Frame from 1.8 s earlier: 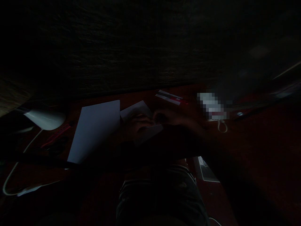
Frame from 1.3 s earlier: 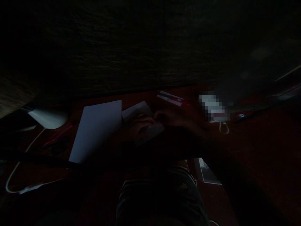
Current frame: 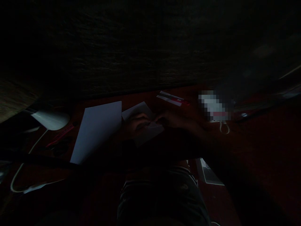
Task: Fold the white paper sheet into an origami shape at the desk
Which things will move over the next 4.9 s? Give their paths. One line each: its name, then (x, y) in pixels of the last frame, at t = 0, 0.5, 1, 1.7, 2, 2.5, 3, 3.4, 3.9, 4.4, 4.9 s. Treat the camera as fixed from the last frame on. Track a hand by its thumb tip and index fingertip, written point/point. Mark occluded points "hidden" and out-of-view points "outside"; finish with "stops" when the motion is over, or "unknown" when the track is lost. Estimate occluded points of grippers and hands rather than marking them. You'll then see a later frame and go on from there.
small folded white paper: (154, 124) (154, 124) (153, 124) (154, 124) (153, 123) (150, 117) (149, 117) (148, 116) (149, 117) (149, 119) (150, 119)
left hand: (148, 126)/(153, 123) (141, 129)/(153, 127) (142, 129)/(148, 131) (152, 127)/(153, 122) (153, 125)/(151, 123) (149, 118)/(149, 117) (147, 115)/(146, 119) (146, 112)/(146, 111) (148, 115)/(149, 114) (148, 116)/(150, 116) (149, 116)/(150, 116)
right hand: (157, 123)/(151, 125) (157, 123)/(151, 125) (157, 123)/(152, 125) (158, 123)/(153, 122) (156, 124)/(155, 124) (154, 116)/(154, 118) (150, 117)/(152, 118) (151, 113)/(153, 113) (152, 115)/(154, 114) (149, 116)/(153, 117) (149, 116)/(150, 118)

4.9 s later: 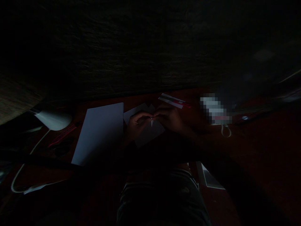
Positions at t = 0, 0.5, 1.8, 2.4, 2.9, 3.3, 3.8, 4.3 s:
small folded white paper: (152, 121) (151, 121) (151, 118) (151, 118) (157, 123) (158, 121) (155, 117) (151, 112)
left hand: (152, 118)/(152, 118) (151, 119)/(151, 118) (149, 117)/(150, 117) (150, 118)/(149, 120) (155, 122)/(151, 123) (153, 122)/(148, 125) (154, 122)/(152, 121) (154, 123)/(150, 118)
right hand: (152, 118)/(152, 119) (150, 119)/(154, 120) (151, 116)/(154, 116) (152, 115)/(153, 116) (152, 114)/(156, 119) (153, 114)/(155, 111) (153, 120)/(152, 106) (152, 119)/(154, 101)

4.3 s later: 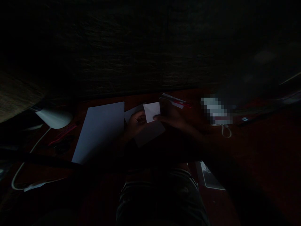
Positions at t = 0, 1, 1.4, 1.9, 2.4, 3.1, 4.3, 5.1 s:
small folded white paper: (152, 112) (149, 116) (151, 117) (151, 116) (151, 116) (151, 117) (151, 116) (151, 120)
left hand: (154, 122)/(150, 117) (151, 123)/(147, 114) (148, 122)/(146, 120) (149, 123)/(145, 121) (148, 121)/(146, 119) (149, 120)/(149, 118) (150, 121)/(149, 123) (146, 127)/(151, 127)
right hand: (153, 119)/(155, 101) (153, 120)/(156, 122) (156, 121)/(155, 120) (153, 121)/(156, 119) (153, 120)/(156, 118) (151, 120)/(152, 115) (154, 121)/(155, 123) unknown

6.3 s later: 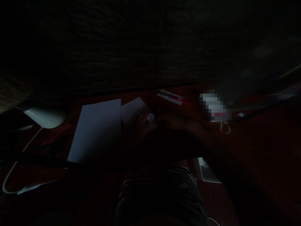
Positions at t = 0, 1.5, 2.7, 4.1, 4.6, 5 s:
left hand: (146, 126)/(149, 125) (153, 133)/(151, 129) (147, 133)/(153, 124) (148, 129)/(152, 117) (147, 131)/(154, 121) (147, 133)/(156, 124)

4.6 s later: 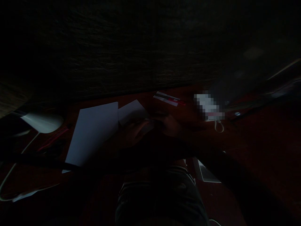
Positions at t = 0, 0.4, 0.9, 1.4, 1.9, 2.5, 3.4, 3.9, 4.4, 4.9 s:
left hand: (144, 132)/(150, 123) (144, 135)/(153, 125) (145, 134)/(154, 128) (145, 135)/(155, 129) (145, 134)/(156, 129) (144, 128)/(150, 122) (144, 123)/(148, 123) (144, 126)/(150, 124) (143, 128)/(151, 123) (145, 125)/(150, 123)
right hand: (155, 123)/(146, 120) (159, 124)/(147, 120) (158, 123)/(146, 122) (156, 124)/(146, 124) (156, 125)/(146, 125) (156, 126)/(147, 124) (159, 124)/(147, 123) (160, 127)/(151, 125) (160, 127)/(154, 124) (156, 124)/(149, 123)

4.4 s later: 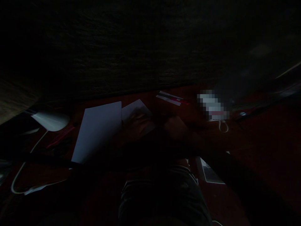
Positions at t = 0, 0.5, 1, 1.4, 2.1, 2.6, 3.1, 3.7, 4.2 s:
small folded white paper: (152, 125) (152, 125) (153, 124) (155, 122) (150, 115) (153, 117) (155, 118) (149, 113) (148, 119)
left hand: (146, 127)/(153, 123) (148, 124)/(153, 122) (150, 120)/(150, 118) (150, 120)/(150, 119) (148, 116)/(148, 117) (149, 116)/(147, 121) (150, 119)/(148, 123) (146, 114)/(145, 121) (147, 115)/(147, 119)
right hand: (163, 126)/(157, 124) (159, 124)/(152, 123) (152, 118)/(151, 116) (154, 120)/(153, 118) (152, 115)/(152, 114) (152, 115)/(153, 116) (153, 115)/(154, 116) (150, 113)/(152, 116) (148, 119)/(150, 121)

